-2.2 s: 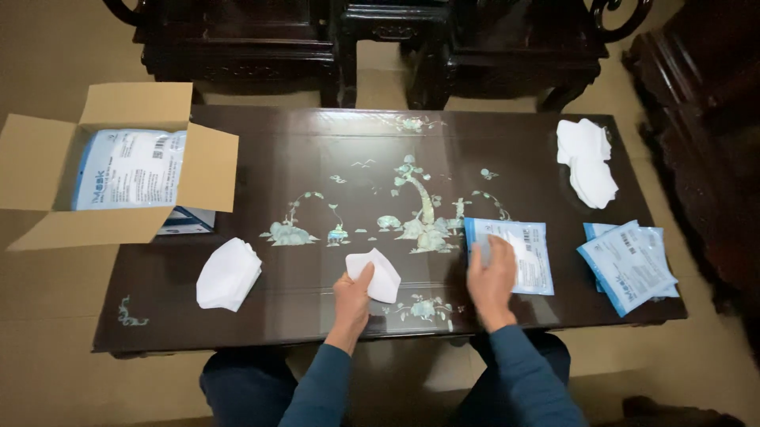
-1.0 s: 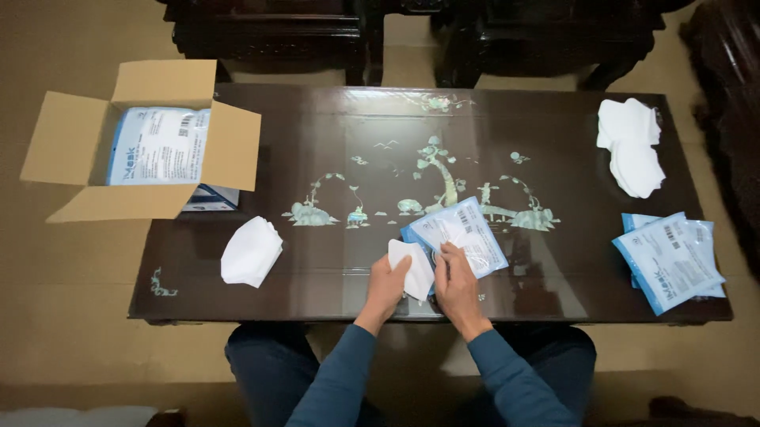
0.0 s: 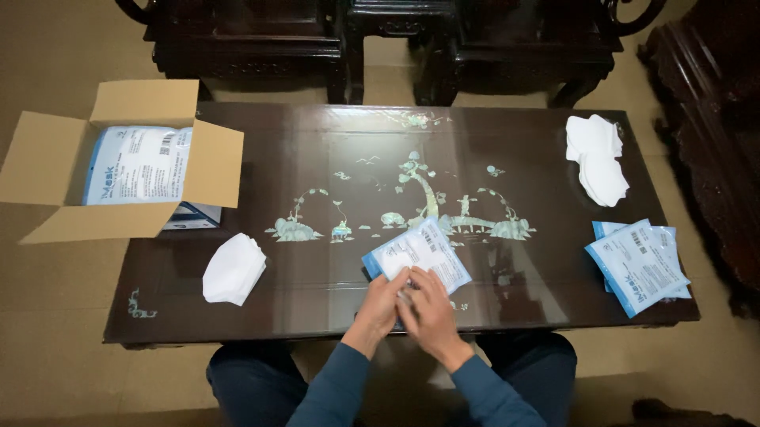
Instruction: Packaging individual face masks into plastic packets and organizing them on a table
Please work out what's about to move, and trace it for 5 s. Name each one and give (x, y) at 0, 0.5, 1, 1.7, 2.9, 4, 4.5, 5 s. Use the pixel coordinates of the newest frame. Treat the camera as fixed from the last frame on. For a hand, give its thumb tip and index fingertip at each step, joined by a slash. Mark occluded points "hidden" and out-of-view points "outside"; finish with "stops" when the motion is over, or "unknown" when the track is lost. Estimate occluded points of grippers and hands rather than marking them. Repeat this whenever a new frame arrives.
blue and white mask packet: (417, 262) (401, 269) (400, 272) (400, 271) (530, 261) stops
left hand: (407, 268)/(416, 267) (390, 265)/(380, 266) (383, 269)/(381, 271) (393, 273)/(369, 264) (338, 283)/(327, 259) unknown
right hand: (405, 297)/(409, 284) (423, 258)/(423, 258) (422, 267)/(424, 259) (413, 271)/(428, 256) (521, 264)/(528, 241) unknown

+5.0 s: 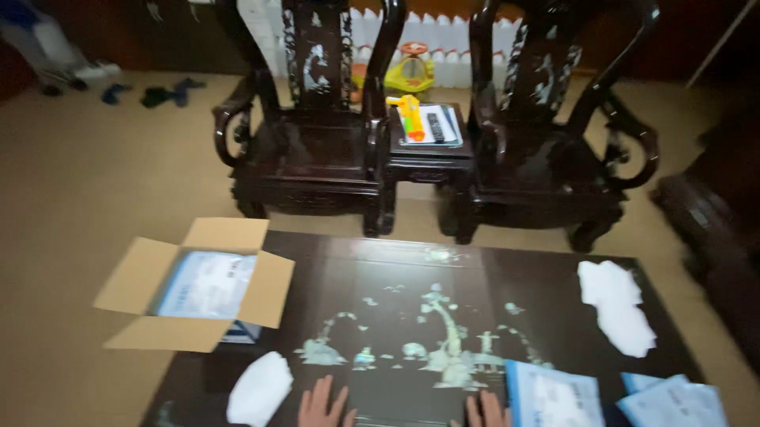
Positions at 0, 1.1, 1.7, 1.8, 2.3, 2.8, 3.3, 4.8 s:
white folded face mask: hidden hidden hidden hidden (269, 378) (266, 381) (266, 378) (410, 413)
left hand: (356, 409)/(347, 386) (360, 401)/(353, 378) (356, 403)/(349, 382) (344, 398)/(338, 381) (265, 385)/(242, 370) (265, 388)/(243, 377) (254, 388)/(248, 381) (398, 403)/(402, 399)
right hand: (470, 424)/(475, 398) (459, 419)/(471, 387) (461, 422)/(473, 394) (461, 424)/(472, 396) (462, 425)/(474, 396) (461, 423)/(474, 395) (460, 420)/(474, 390) (439, 385)/(426, 381)

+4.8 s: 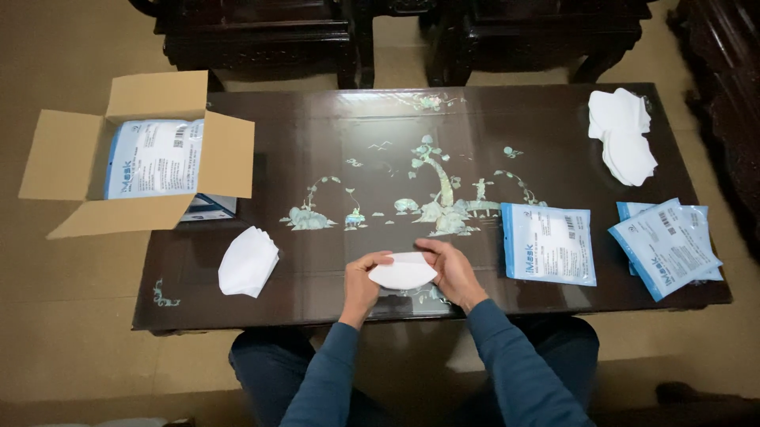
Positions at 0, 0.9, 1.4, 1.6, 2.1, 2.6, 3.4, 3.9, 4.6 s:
blue and white mask packet: (549, 244) (549, 244) (552, 244) (539, 245) (461, 253) (458, 252) (448, 261) (424, 256) (413, 254)
white folded face mask: (401, 272) (379, 263) (385, 267) (392, 272) (409, 273) (413, 273) (409, 267) hidden hidden
left hand: (388, 265)/(392, 261) (390, 253)/(387, 250) (403, 257)/(394, 258) (409, 264)/(400, 263) (418, 267)/(408, 270) (413, 268)/(405, 261) (423, 265)/(438, 267) (406, 260)/(394, 254) (388, 262)/(391, 263)
right hand: (429, 244)/(416, 242) (437, 248)/(440, 245) (511, 247)/(530, 244) (507, 252)/(513, 253) (443, 267)/(446, 268) (439, 273)/(444, 274) (424, 292)/(426, 285) (450, 250)/(455, 238) (435, 246)/(437, 240)

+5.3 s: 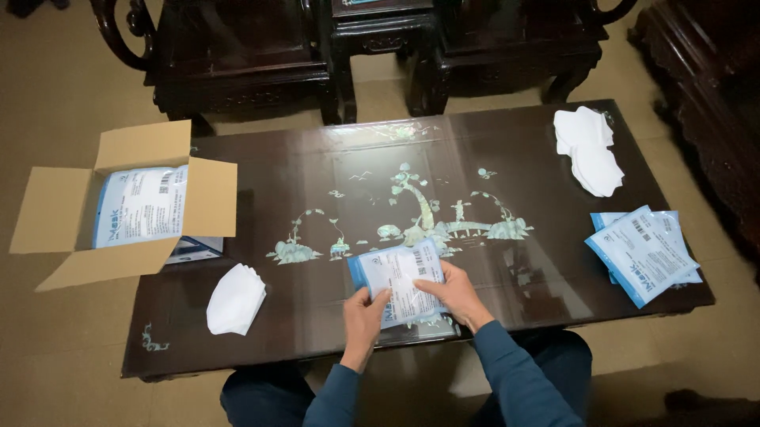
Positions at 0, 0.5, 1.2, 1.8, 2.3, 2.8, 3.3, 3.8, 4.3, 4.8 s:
blue and white mask packet: (399, 283) (397, 283) (397, 289) (399, 289) (520, 263) (527, 263) stops
white folded face mask: hidden hidden hidden hidden hidden hidden (237, 293) (230, 299) (369, 280) (380, 251)
left hand: (388, 298)/(385, 302) (383, 293)/(361, 309) (383, 293)/(346, 273) (392, 294)/(391, 287) (360, 294)/(341, 270) (362, 291)/(344, 273) (237, 299)/(203, 293) (229, 306)/(214, 294) (368, 281)/(357, 274) (375, 270)/(375, 268)
right hand: (410, 286)/(417, 269) (388, 295)/(391, 262) (409, 287)/(435, 256) (416, 297)/(416, 284) (536, 270)/(553, 252) (403, 281)/(416, 254) (400, 285)/(412, 256) (400, 285)/(410, 258) (378, 289)/(380, 286) (387, 275)/(386, 270)

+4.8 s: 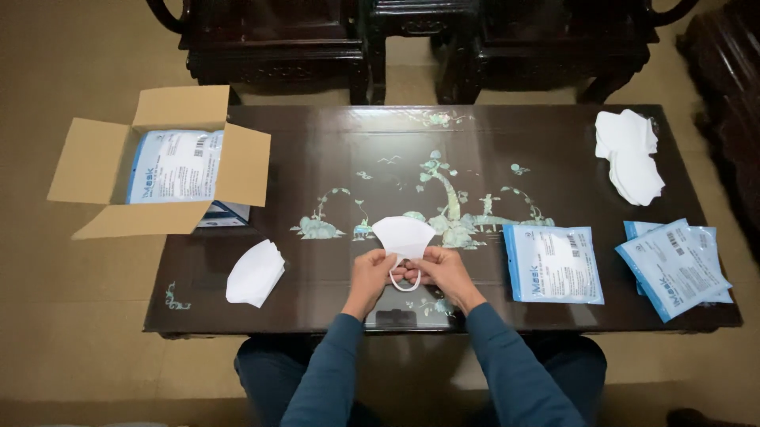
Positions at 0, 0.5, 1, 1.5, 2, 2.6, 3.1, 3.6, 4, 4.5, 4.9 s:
blue and white mask packet: (552, 263) (552, 263) (552, 263) (552, 263) (552, 266) (468, 259) (457, 264) (454, 281) (434, 274) (416, 271) (420, 277)
white folded face mask: (404, 237) (406, 274) (404, 274) (395, 268) (391, 271) (425, 285) (420, 283) (418, 275) hidden hidden hidden
left hand: (397, 256)/(396, 254) (396, 269)/(399, 261) (392, 265)/(392, 249) (397, 260)/(394, 260) (397, 263)/(395, 264) (427, 277)/(427, 275) (426, 277)/(428, 278) (428, 273)/(447, 281) (419, 276)/(419, 283) (398, 269)/(396, 272) (402, 275)/(398, 277)
right hand: (409, 262)/(409, 257) (439, 238)/(418, 249) (413, 258)/(410, 260) (404, 261)/(407, 257) (519, 263)/(540, 252) (445, 280)/(450, 282) (438, 283)/(443, 286) (431, 291)/(435, 297) (417, 305)/(421, 295) (443, 264)/(441, 260) (434, 274)/(438, 266)

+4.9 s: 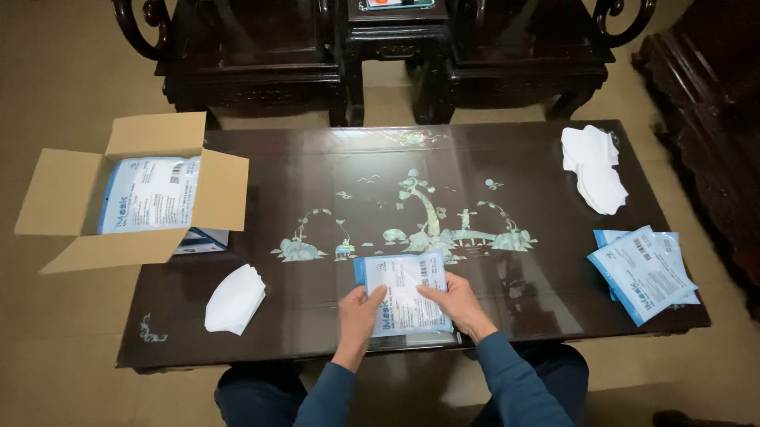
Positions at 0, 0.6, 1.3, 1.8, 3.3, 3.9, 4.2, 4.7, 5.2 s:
blue and white mask packet: (403, 293) (395, 290) (399, 290) (397, 292) (527, 281) stops
left hand: (384, 292)/(381, 294) (384, 296)/(368, 287) (350, 288)/(343, 268) (358, 294)/(346, 275) (349, 292)/(343, 276) (242, 297)/(223, 282) (242, 299)/(206, 291) (242, 300)/(205, 294) (252, 307)/(235, 306)
right hand: (415, 289)/(419, 280) (409, 283)/(440, 252) (375, 307)/(381, 277) (419, 278)/(439, 265) (398, 291)/(412, 265) stops

